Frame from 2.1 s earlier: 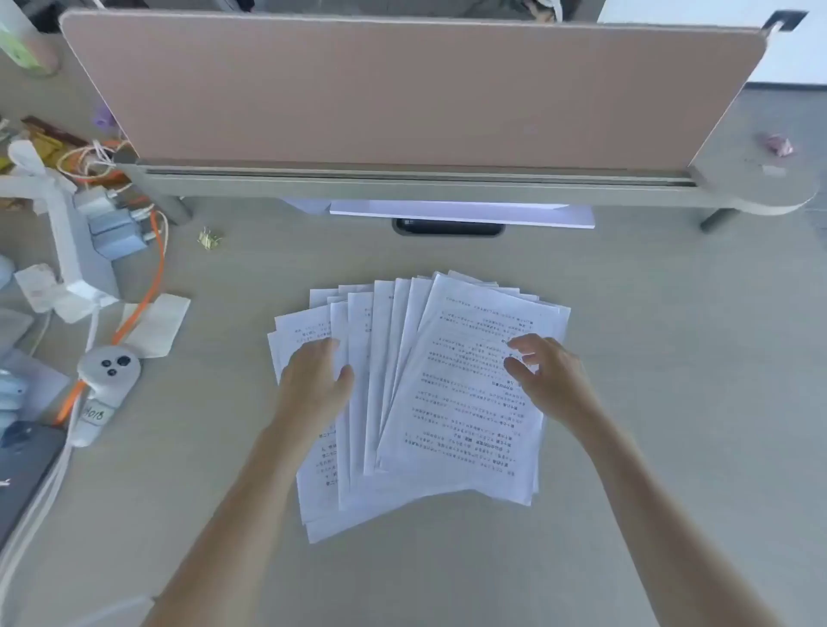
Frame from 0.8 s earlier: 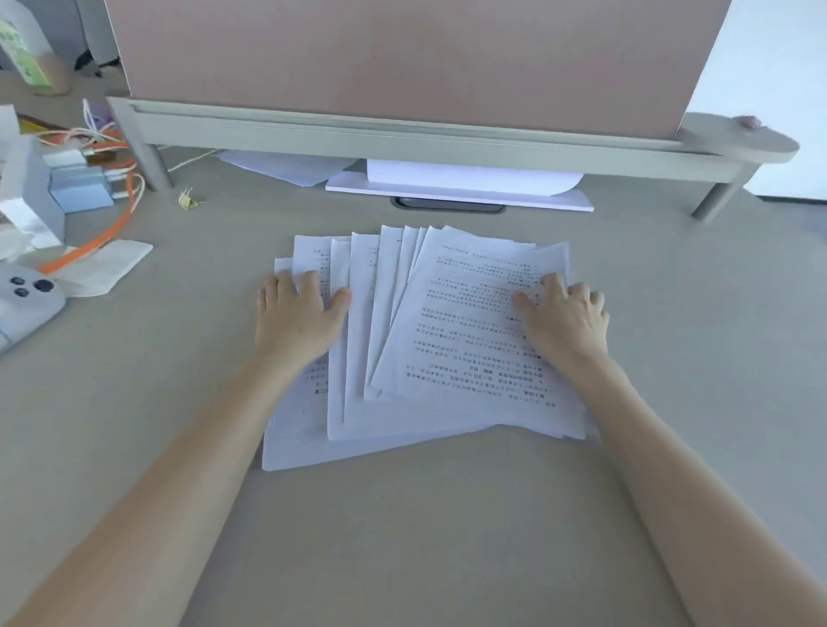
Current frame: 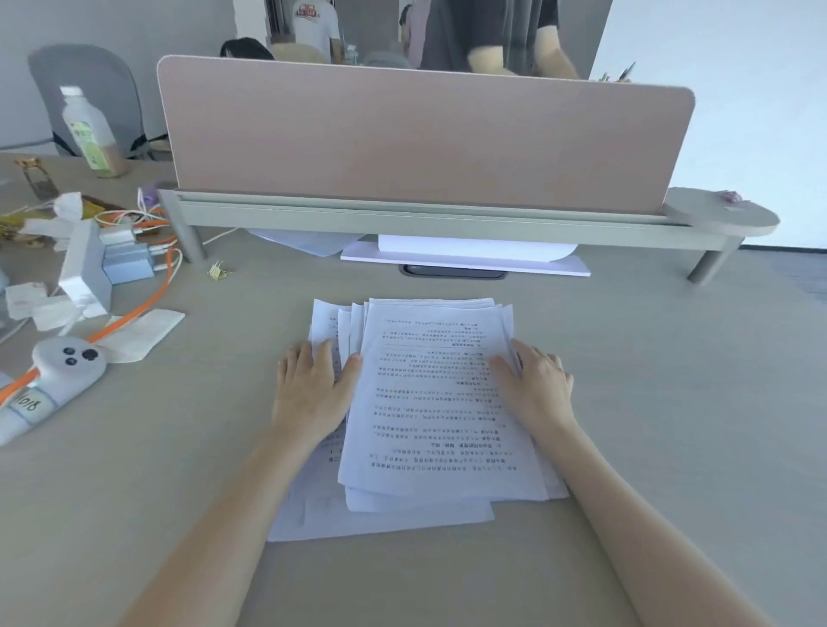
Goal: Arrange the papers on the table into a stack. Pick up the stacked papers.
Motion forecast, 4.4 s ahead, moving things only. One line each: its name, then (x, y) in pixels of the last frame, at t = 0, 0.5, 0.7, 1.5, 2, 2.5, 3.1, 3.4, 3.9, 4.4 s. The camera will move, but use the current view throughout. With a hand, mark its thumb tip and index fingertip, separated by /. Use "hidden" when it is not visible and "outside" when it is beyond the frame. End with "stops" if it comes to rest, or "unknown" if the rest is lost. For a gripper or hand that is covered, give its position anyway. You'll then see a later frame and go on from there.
stack of printed white papers: (424, 407) (416, 406) (414, 405) (399, 408) (396, 411) (406, 412) (435, 325) (447, 224) (436, 307) (439, 316)
left hand: (354, 356)/(337, 358) (341, 356)/(336, 357) (333, 352)/(318, 345) (319, 353)/(295, 343) (341, 351)/(319, 326) (360, 378)/(356, 354) (386, 321)/(389, 321) (374, 266)/(380, 260) (381, 275)/(382, 266) (385, 252)/(389, 244)
right hand: (498, 357)/(505, 365) (513, 368)/(514, 389) (509, 369)/(508, 376) (495, 371)/(499, 388) (494, 382)/(506, 395) (493, 384)/(503, 403) (511, 311)/(505, 299) (524, 258)/(525, 232) (546, 193)/(539, 186) (692, 44)/(573, 148)

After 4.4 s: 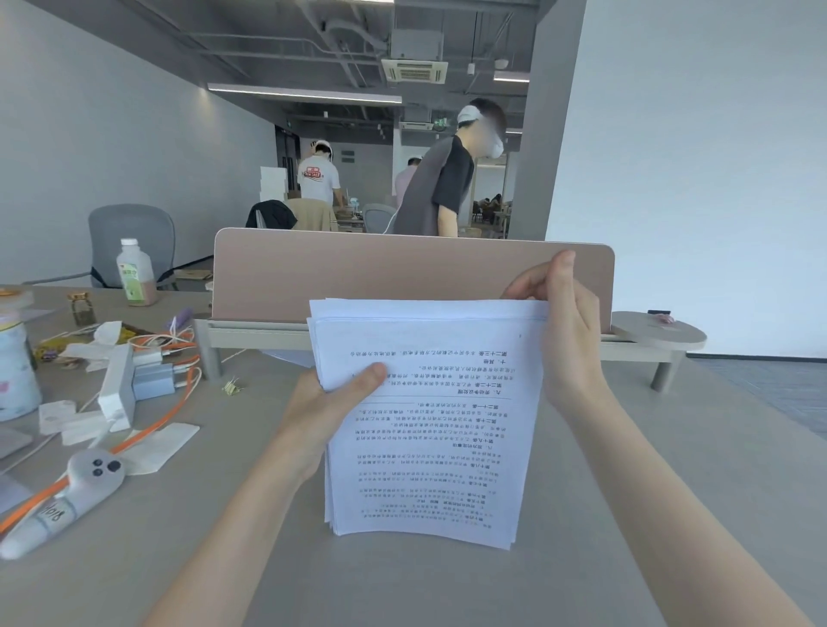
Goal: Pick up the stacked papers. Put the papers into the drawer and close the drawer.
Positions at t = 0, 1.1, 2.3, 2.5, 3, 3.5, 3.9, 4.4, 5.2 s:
stack of printed white papers: (426, 416) (440, 421) (433, 396) (424, 392) (458, 440) (674, 612) outside hidden outside
left hand: (387, 370)/(389, 364) (392, 404)/(396, 397) (397, 425)/(397, 423) (390, 421)/(393, 420) (426, 433)/(432, 435) (606, 560)/(624, 573) outside outside outside
right hand: (565, 250)/(509, 302) (546, 346)/(490, 352) (464, 402)/(463, 400) (451, 403)/(457, 400) (518, 432)/(509, 416) outside/(735, 595) outside unknown

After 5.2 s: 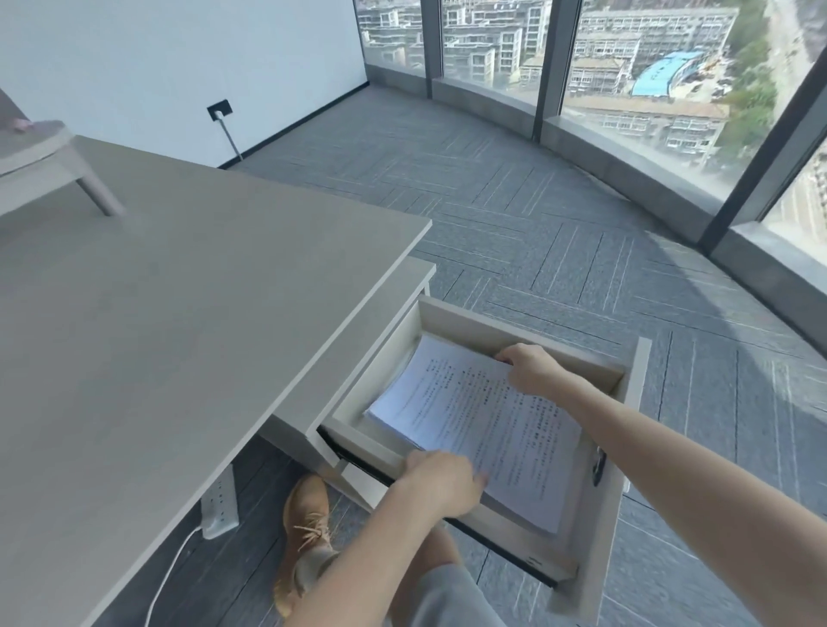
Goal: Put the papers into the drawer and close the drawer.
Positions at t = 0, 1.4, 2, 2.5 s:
stack of printed white papers: (478, 427) (411, 404) (411, 404) hidden
light wooden drawer: (488, 437) (446, 401) (421, 384) (406, 374)
left hand: (483, 466)/(455, 479) (325, 348)/(349, 284) stops
right hand: (523, 372)/(498, 363) (548, 455)/(569, 406) (436, 399)/(457, 358) (387, 386)/(413, 341)

